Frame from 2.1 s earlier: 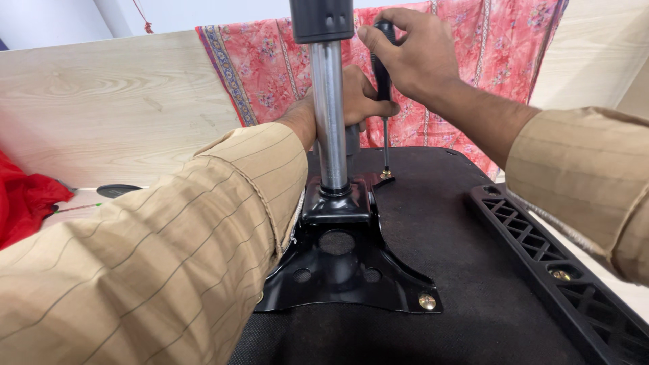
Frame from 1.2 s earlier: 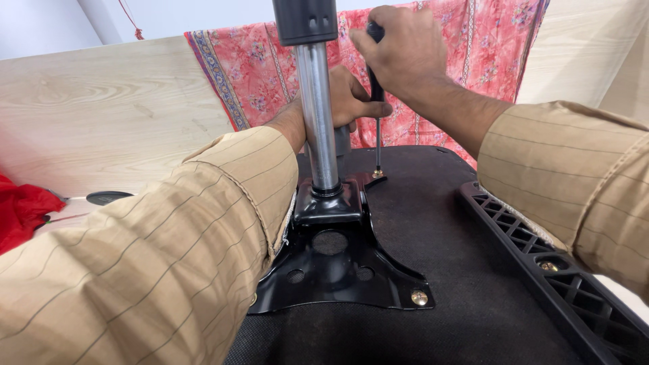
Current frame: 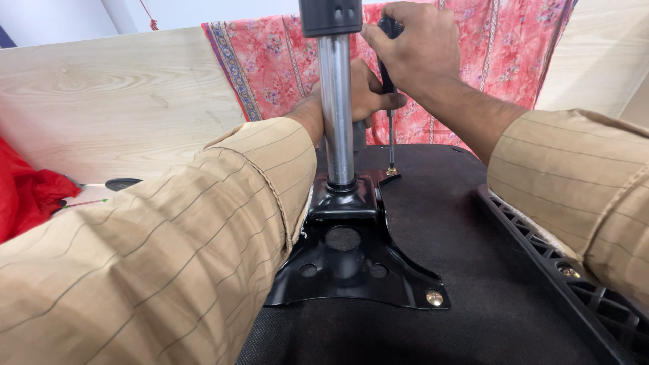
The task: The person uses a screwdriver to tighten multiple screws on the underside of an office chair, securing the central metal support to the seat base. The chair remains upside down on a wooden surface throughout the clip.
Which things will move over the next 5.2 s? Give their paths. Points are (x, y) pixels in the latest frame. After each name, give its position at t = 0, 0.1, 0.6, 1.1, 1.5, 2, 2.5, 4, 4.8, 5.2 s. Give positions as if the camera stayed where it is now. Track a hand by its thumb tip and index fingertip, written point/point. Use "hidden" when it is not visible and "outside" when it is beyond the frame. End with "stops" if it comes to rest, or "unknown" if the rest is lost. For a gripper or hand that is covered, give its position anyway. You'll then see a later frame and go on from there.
right hand: (365, 30)/(385, 26) (374, 23)/(383, 19) (381, 21)/(371, 19) (367, 22)/(369, 22) (394, 17)/(373, 20) (371, 25)/(383, 21) (395, 18)/(378, 17) (363, 42)/(389, 40) (373, 34)/(397, 31) (388, 12)/(368, 11)

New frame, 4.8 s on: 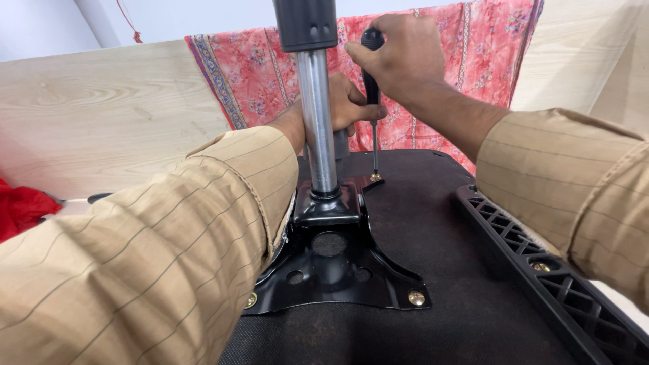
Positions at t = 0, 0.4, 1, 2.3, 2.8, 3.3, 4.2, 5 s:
right hand: (350, 46)/(374, 43) (364, 24)/(345, 23) (343, 50)/(368, 43) (356, 31)/(359, 41) (365, 26)/(344, 41) (355, 36)/(372, 45) (351, 42)/(369, 30) (348, 42)/(370, 38)

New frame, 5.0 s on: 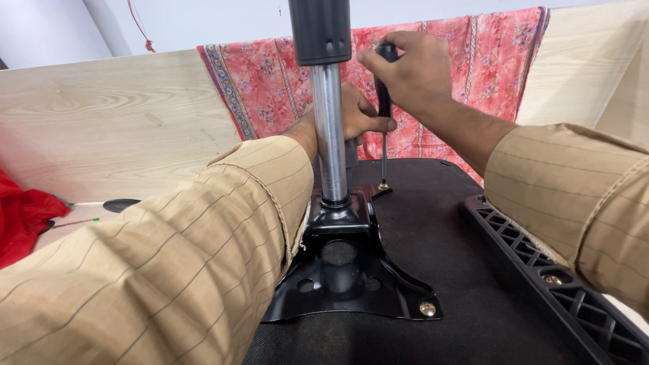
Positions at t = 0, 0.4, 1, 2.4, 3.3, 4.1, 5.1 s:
right hand: (356, 53)/(378, 49) (365, 47)/(354, 40) (361, 78)/(386, 57) (371, 50)/(364, 37) (381, 63)/(389, 45) (359, 62)/(376, 43) (358, 69)/(377, 49)

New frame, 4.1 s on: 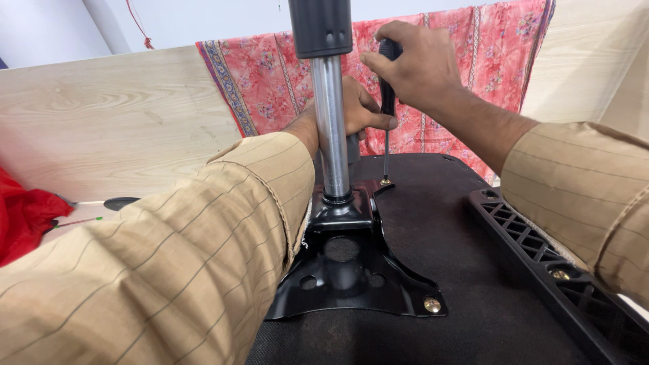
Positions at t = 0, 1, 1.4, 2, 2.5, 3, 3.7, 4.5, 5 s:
right hand: (360, 55)/(377, 35) (359, 62)/(379, 41) (392, 36)/(367, 36) (369, 56)/(382, 42) (368, 30)/(341, 45) (362, 32)/(368, 48) (375, 31)/(357, 42) (369, 19)/(350, 24) (371, 32)/(357, 33)

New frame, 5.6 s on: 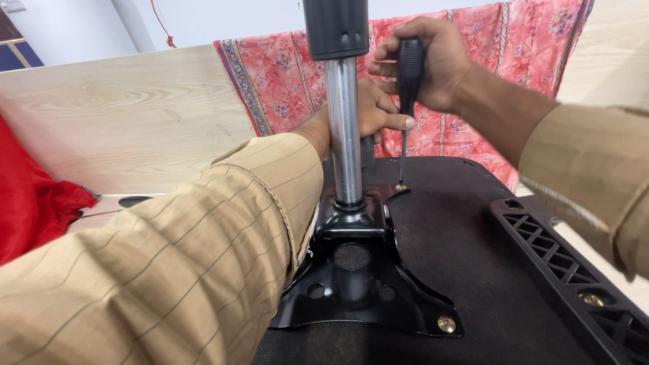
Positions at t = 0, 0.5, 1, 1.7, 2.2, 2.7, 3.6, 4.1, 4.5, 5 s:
left hand: (412, 124)/(399, 122) (410, 130)/(391, 131) (406, 127)/(399, 123) (402, 129)/(395, 126) (399, 128)/(390, 124) (411, 126)/(398, 122) (406, 125)/(388, 138) (411, 130)/(386, 129) (405, 130)/(396, 124) (395, 127)/(395, 131)
right hand: (399, 25)/(392, 41) (394, 35)/(376, 39) (410, 29)/(397, 36) (404, 28)/(396, 46) (402, 27)/(390, 50) (417, 19)/(400, 52) (394, 26)/(369, 35) (399, 32)/(382, 22) (401, 22)/(387, 39) (398, 32)/(369, 28)

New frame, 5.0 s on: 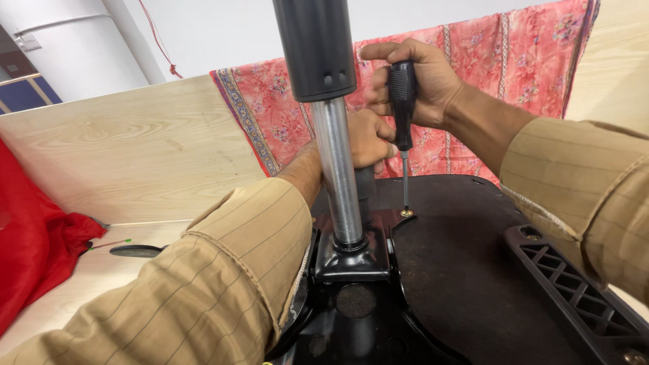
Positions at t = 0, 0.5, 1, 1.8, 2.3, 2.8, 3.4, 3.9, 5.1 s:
left hand: (396, 152)/(396, 155) (411, 150)/(400, 151) (411, 148)/(393, 158) (411, 150)/(391, 155) (412, 153)/(390, 154) (416, 159)/(396, 152) (411, 150)/(390, 159) (409, 138)/(375, 140) (399, 144)/(380, 143)
right hand: (392, 56)/(362, 53) (407, 55)/(392, 61) (407, 56)/(392, 60) (395, 58)/(378, 72) (395, 56)/(398, 78) (405, 54)/(395, 66) (393, 55)/(381, 73) (391, 59)/(387, 81) (408, 55)/(395, 73)

